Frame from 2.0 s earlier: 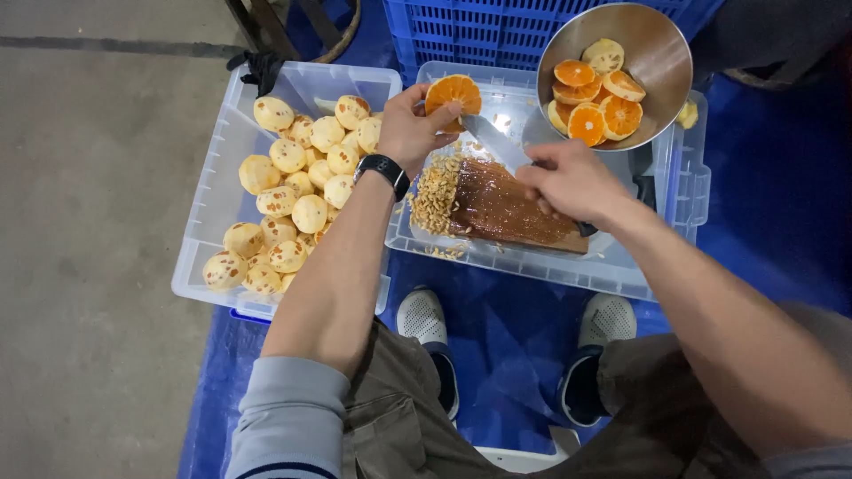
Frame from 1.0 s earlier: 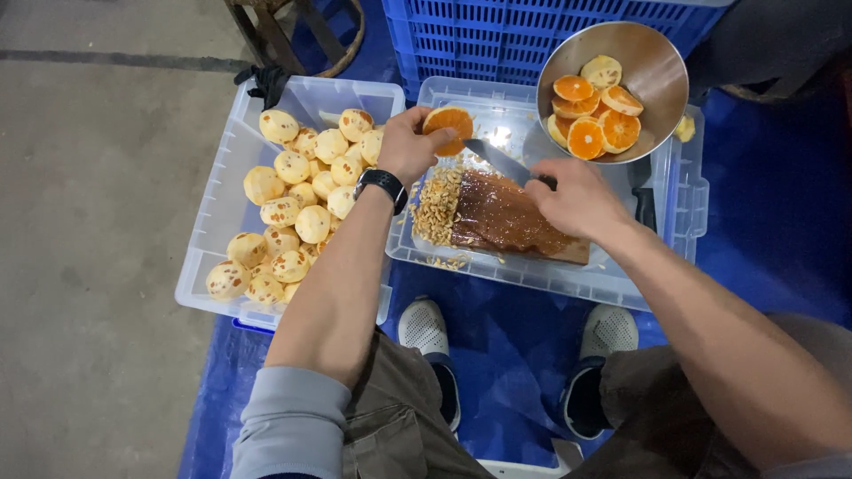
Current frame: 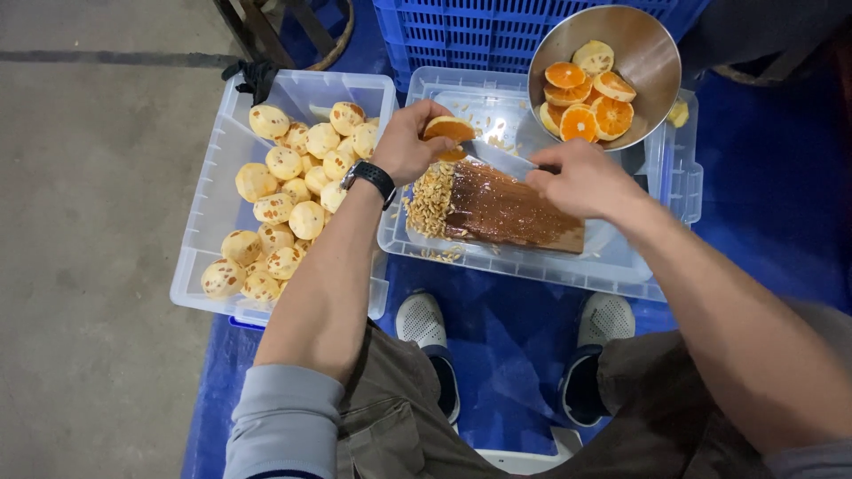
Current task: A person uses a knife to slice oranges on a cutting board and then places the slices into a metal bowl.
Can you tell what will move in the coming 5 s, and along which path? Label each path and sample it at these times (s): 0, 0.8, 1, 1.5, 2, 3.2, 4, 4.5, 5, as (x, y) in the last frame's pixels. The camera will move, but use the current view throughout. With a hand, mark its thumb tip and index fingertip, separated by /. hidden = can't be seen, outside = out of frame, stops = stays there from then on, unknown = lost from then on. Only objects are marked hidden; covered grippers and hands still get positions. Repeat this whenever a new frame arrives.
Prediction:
black-handled kitchen knife: (527, 169) (521, 183) (517, 195) (499, 208) (495, 225) (530, 159) (521, 159) (531, 157) (539, 153)
thick round orange slice: (449, 137) (447, 139) (452, 142) (424, 138) (428, 136) (447, 140) (448, 134) (450, 128) (453, 128)
left hand: (450, 139)/(451, 119) (462, 143)/(446, 131) (466, 140)/(451, 135) (428, 145)/(423, 131) (433, 140)/(429, 128) (452, 141)/(429, 109) (451, 135)/(425, 99) (450, 125)/(425, 91) (453, 126)/(431, 92)
right hand: (541, 166)/(533, 167) (525, 187)/(512, 190) (513, 193)/(505, 198) (505, 224)/(504, 212) (496, 243)/(499, 233) (540, 160)/(537, 156) (536, 160)/(531, 159) (541, 162)/(538, 157) (547, 151)/(547, 147)

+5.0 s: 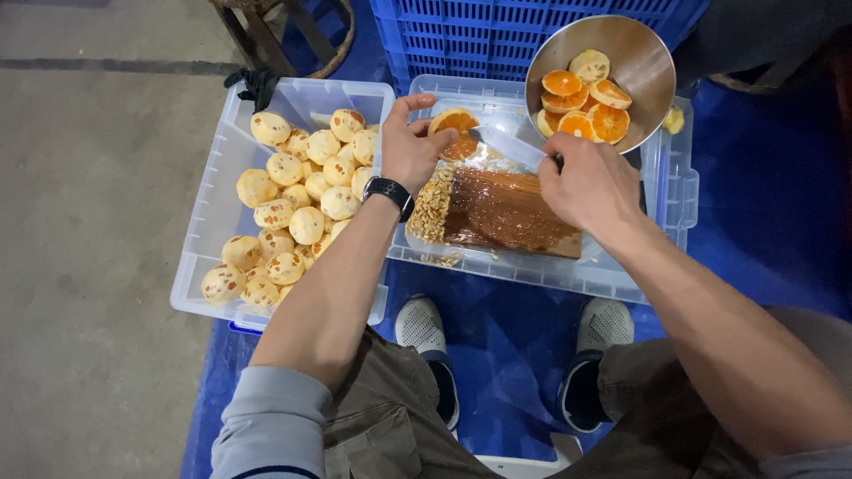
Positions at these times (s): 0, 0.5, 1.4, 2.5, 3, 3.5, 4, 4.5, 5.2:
black-handled kitchen knife: (539, 160) (534, 164) (535, 163) (529, 167) (533, 189) (513, 197) (523, 175) (558, 125) (521, 159)
thick round orange slice: (454, 134) (458, 136) (460, 134) (450, 141) (442, 127) (448, 134) (451, 102) (449, 98) (444, 135)
left hand: (455, 133)/(433, 100) (459, 133)/(441, 98) (461, 127)/(442, 94) (453, 140)/(443, 105) (441, 123)/(435, 75) (445, 142)/(441, 108) (443, 102)/(448, 81) (446, 97)/(449, 73) (454, 131)/(447, 128)
right hand: (547, 158)/(547, 154) (541, 165)/(540, 165) (543, 166)/(538, 163) (530, 170)/(537, 168) (533, 198)/(525, 179) (505, 190)/(505, 199) (518, 173)/(516, 184) (566, 130)/(560, 143) (522, 160)/(530, 167)

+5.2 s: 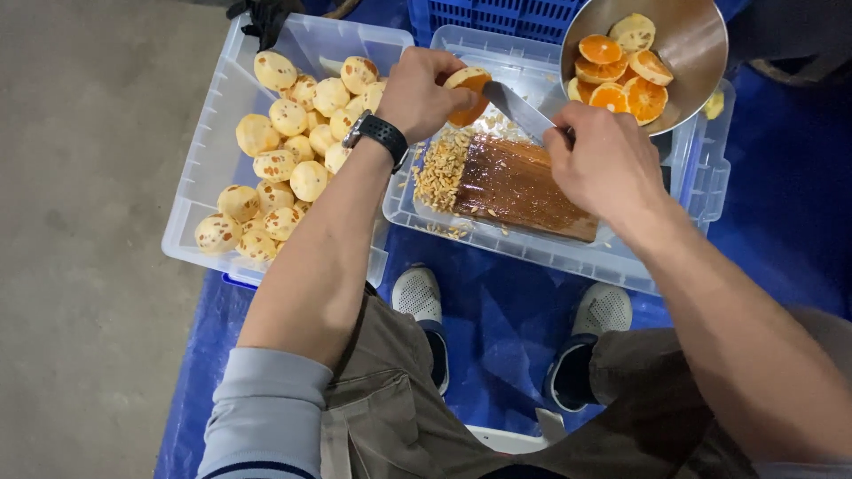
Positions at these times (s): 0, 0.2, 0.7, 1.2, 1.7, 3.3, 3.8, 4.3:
black-handled kitchen knife: (550, 132) (547, 133) (546, 128) (549, 123) (563, 130) (600, 116) (579, 94) (570, 100)
thick round orange slice: (466, 97) (458, 111) (462, 119) (474, 102) (478, 102) hidden hidden (467, 43)
left hand: (478, 93)/(471, 89) (466, 105)/(463, 107) (465, 113)/(466, 118) (477, 96)/(474, 91) (480, 100)/(476, 76) unknown
right hand: (551, 133)/(558, 142) (556, 132)/(557, 144) (555, 123)/(556, 125) (555, 126)/(559, 123) (570, 132)/(568, 139) (603, 113)/(597, 125) (590, 94)/(594, 97) (581, 100)/(587, 102)

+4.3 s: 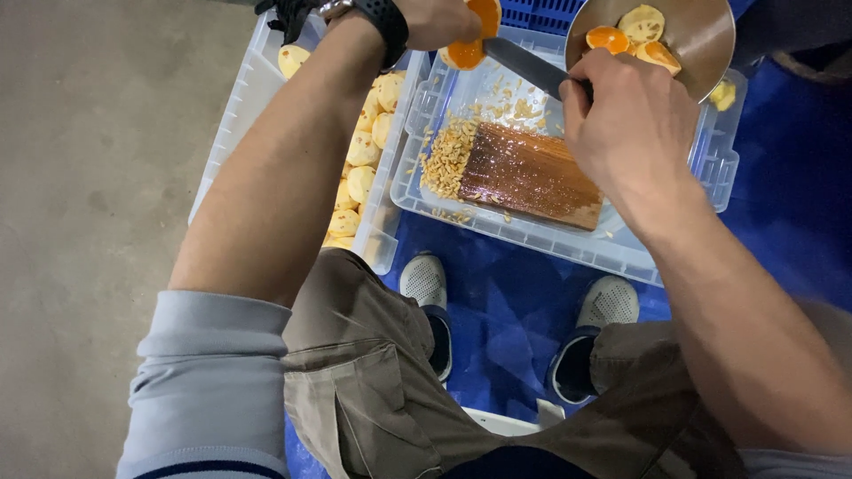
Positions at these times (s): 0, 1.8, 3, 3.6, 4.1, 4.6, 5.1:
black-handled kitchen knife: (562, 84) (565, 104) (585, 123) (582, 189) (583, 154) (510, 178) (509, 180)
thick round orange slice: (469, 32) hidden (465, 17) (607, 44) stops
pale peeled orange: (291, 180) (291, 180) (291, 180) (291, 180) (291, 180) (291, 180) (315, 164)
right hand: (571, 83)/(579, 85) (562, 104)/(558, 116) (571, 139)/(574, 148) (578, 203)/(583, 206) (581, 168)/(585, 156) (509, 196)/(517, 186) (505, 200)/(514, 186)

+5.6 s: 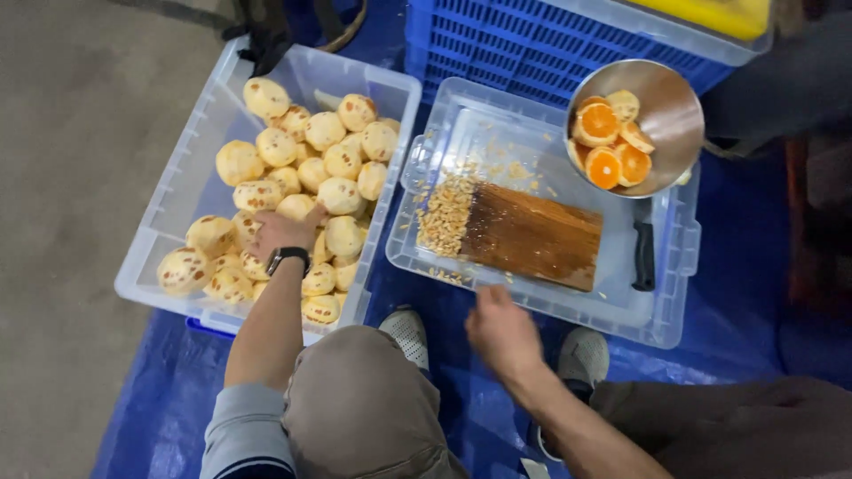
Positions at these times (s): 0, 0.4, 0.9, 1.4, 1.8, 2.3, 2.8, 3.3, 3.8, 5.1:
black-handled kitchen knife: (496, 257) (484, 274) (558, 259) (544, 278) (557, 274) (554, 270) (546, 263) (535, 252) (531, 240) (535, 253)
pale peeled orange: (297, 212) (294, 205) (375, 175) (534, 241) (542, 230) (535, 228) (529, 227) (528, 227) (524, 223) (520, 227)
left hand: (332, 204)/(271, 221) (322, 203)/(269, 219) (393, 198)/(345, 151) (531, 267)/(500, 209) (521, 220)/(485, 198) (508, 223)/(481, 198) (504, 216)/(476, 198) stops
right hand: (474, 316)/(480, 300) (487, 296)/(489, 275) (560, 274)/(560, 265) (551, 294)/(548, 277) (563, 281)/(548, 271) (568, 275)/(559, 307) (560, 267)/(545, 294) (543, 257)/(533, 281) (533, 239)/(526, 264) (541, 259)/(532, 277)

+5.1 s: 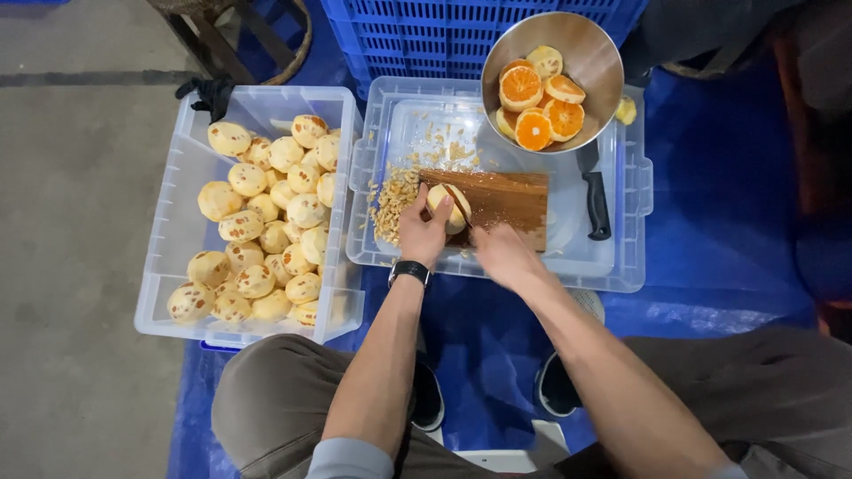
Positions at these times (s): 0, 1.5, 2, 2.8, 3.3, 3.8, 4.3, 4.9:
black-handled kitchen knife: (473, 228) (493, 252) (484, 238) (471, 230) stops
left hand: (447, 195)/(423, 186) (447, 203)/(433, 192) (445, 205)/(435, 189) (440, 204)/(428, 193) (439, 199)/(429, 193) (433, 198)/(425, 193) stops
right hand: (473, 233)/(481, 250) (503, 254)/(504, 283) (492, 243)/(485, 268) (463, 228)/(470, 252) (471, 236)/(469, 260) (469, 239)/(471, 264) (466, 228)/(467, 254) (469, 233)/(468, 244)

